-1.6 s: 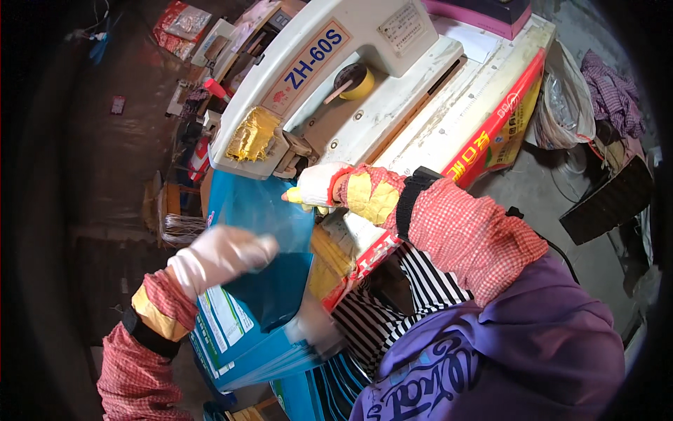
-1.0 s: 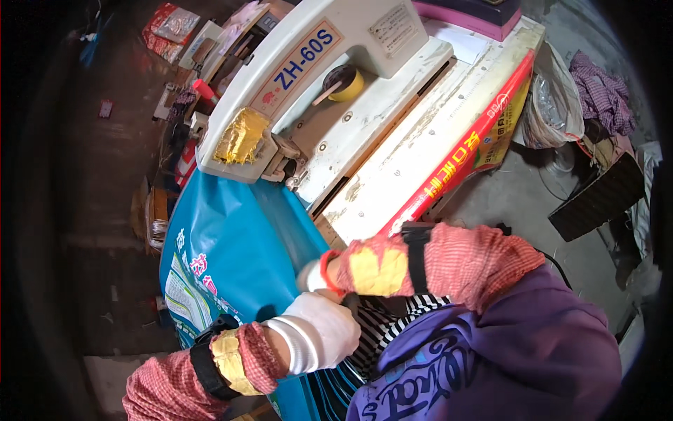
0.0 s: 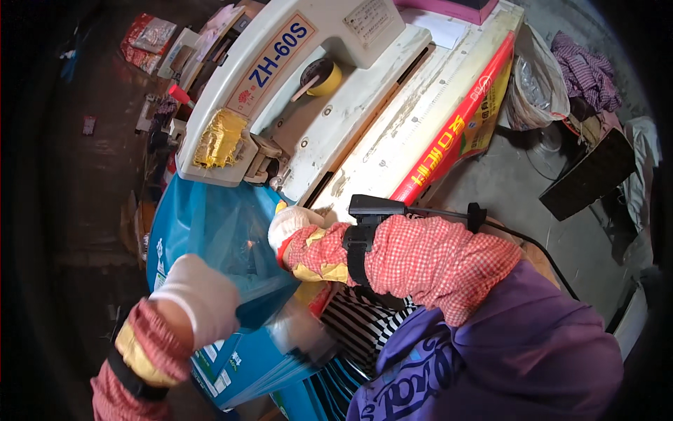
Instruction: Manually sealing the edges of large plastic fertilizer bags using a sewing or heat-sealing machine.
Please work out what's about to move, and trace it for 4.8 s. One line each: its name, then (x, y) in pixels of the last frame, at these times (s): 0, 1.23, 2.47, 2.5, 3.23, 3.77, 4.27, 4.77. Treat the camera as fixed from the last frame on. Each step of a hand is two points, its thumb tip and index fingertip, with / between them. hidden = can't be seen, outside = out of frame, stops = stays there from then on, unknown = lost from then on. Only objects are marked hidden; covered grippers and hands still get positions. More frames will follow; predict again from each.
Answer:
teal plastic fertilizer bag: (221, 237) (228, 251) (183, 237) (179, 238) (161, 283) (172, 323) (205, 340) (253, 380)
left hand: (238, 326)/(217, 315) (325, 363)/(301, 357) (297, 252)/(297, 251) (291, 244)/(291, 243) (187, 361)/(179, 356) (225, 338)/(209, 330) (223, 387)/(241, 385) outside
right hand: (298, 203)/(286, 208) (299, 217)/(292, 214) (287, 210)/(288, 207) (286, 207)/(284, 203) (263, 246)/(259, 244) (266, 260)/(257, 239) (274, 364)/(269, 363) (321, 368)/(311, 371)

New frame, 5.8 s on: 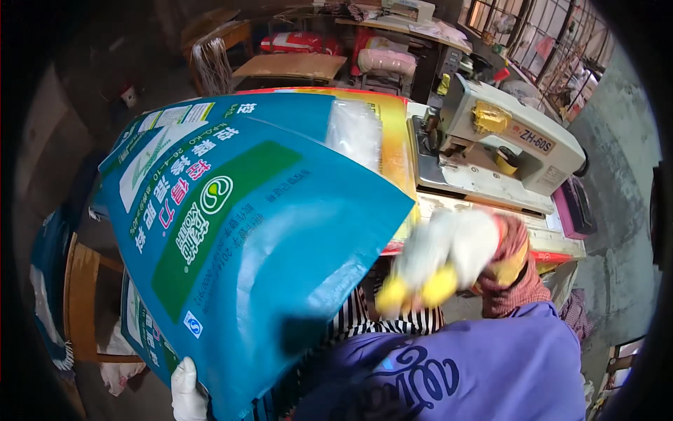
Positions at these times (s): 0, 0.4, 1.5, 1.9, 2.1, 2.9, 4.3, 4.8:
teal plastic fertilizer bag: (247, 242) (239, 243) (163, 327) (185, 319) (190, 314) (212, 240) stops
teal plastic fertilizer bag: (284, 113) (284, 113) (284, 113) (284, 113) (284, 113) (258, 145) (235, 146) (262, 153)
left hand: (197, 365)/(204, 361) (188, 347)/(173, 327) (231, 393)/(226, 388) (219, 376)/(227, 382) (222, 375)/(221, 390) (316, 194)/(307, 196) (224, 157)/(219, 156) (281, 321)/(271, 328)
right hand: (407, 262)/(378, 262) (367, 207)/(347, 187) (255, 276)/(258, 272) (289, 274)/(289, 270) (321, 294)/(321, 292) (360, 264)/(345, 272) (266, 302)/(256, 306) (339, 117)/(326, 127)

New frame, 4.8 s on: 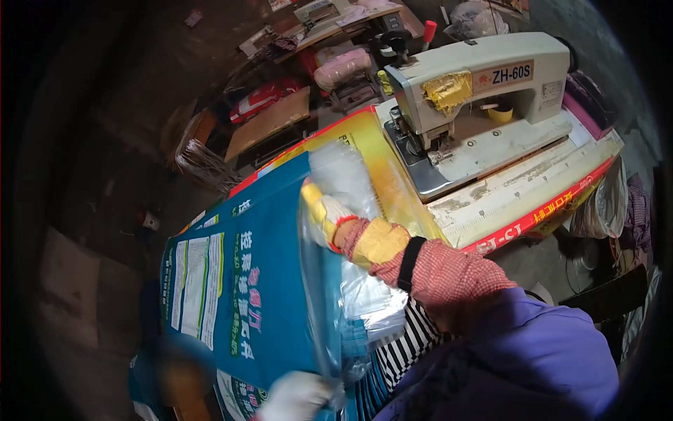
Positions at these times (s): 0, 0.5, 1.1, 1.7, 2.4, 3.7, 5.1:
teal plastic fertilizer bag: (250, 284) (277, 312) (266, 325) (300, 284) (311, 285) (357, 281) (303, 205)
left hand: (332, 395)/(333, 399) (295, 221)/(294, 203) (269, 212)/(272, 209) (280, 92)/(278, 93) (310, 96)/(311, 94) (371, 161)/(378, 157) (476, 241)/(463, 234)
right hand: (295, 198)/(295, 208) (274, 269)/(274, 254) (275, 300)/(271, 275) (420, 311)/(414, 320) (416, 255)/(409, 247) (482, 262)/(487, 277) (384, 192)/(383, 187)

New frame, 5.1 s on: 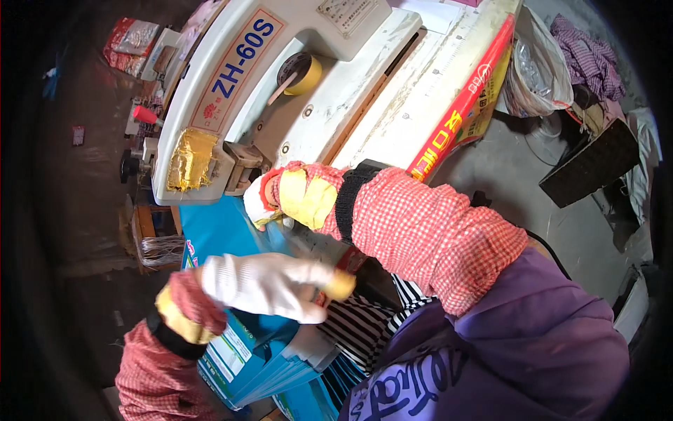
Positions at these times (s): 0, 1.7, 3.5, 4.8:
teal plastic fertilizer bag: (231, 247) (204, 268) (227, 289) (202, 253)
left hand: (318, 293)/(324, 266) (335, 338)/(317, 337) (363, 355)/(341, 356) (285, 305)/(281, 290)
right hand: (265, 221)/(265, 213) (268, 205)/(259, 213) (286, 294)/(281, 292) (289, 247)/(294, 243)

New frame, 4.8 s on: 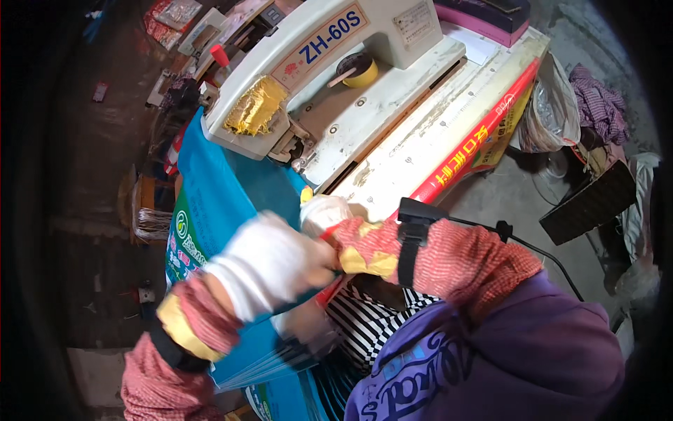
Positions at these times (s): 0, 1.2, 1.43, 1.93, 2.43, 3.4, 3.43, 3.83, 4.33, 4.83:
teal plastic fertilizer bag: (231, 205) (240, 227) (242, 224) (206, 210) (190, 218) (205, 282) (206, 285) (239, 357) (243, 363) (226, 388)
left hand: (317, 263)/(316, 247) (293, 218)/(293, 214) (338, 259)/(335, 263) (293, 201)/(293, 201) (190, 309)/(188, 304) (234, 341)/(233, 332) (244, 342)/(244, 330) outside outside outside
right hand: (313, 226)/(317, 223) (326, 212)/(329, 196) (325, 212)/(336, 210) (314, 219)/(320, 222) (290, 196)/(277, 180) (268, 321)/(259, 327) (265, 336)/(256, 342) (303, 326)/(293, 323) (277, 311)/(270, 311) (200, 323)/(207, 325)

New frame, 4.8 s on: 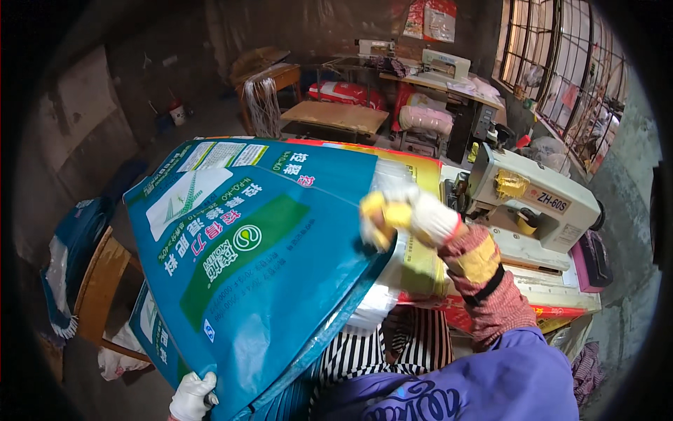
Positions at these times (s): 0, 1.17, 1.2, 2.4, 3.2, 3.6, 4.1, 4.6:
teal plastic fertilizer bag: (252, 263) (169, 334) (172, 331) (213, 246) stops
teal plastic fertilizer bag: (300, 163) (300, 163) (300, 163) (302, 193) (300, 184) (304, 186) (294, 201) (291, 212)
left hand: (212, 372)/(217, 382) (256, 420)/(260, 420) (260, 420)/(264, 420) (370, 234)/(363, 227) (366, 204)/(364, 213) (304, 164)/(299, 168) (300, 195)/(295, 194) (308, 350)/(303, 344)
right hand: (387, 212)/(360, 215) (298, 306)/(305, 300) (303, 302)/(310, 295) (349, 342)/(341, 335) (360, 214)/(366, 219) (372, 213)/(385, 202) (305, 265)/(301, 264) (376, 164)/(355, 176)

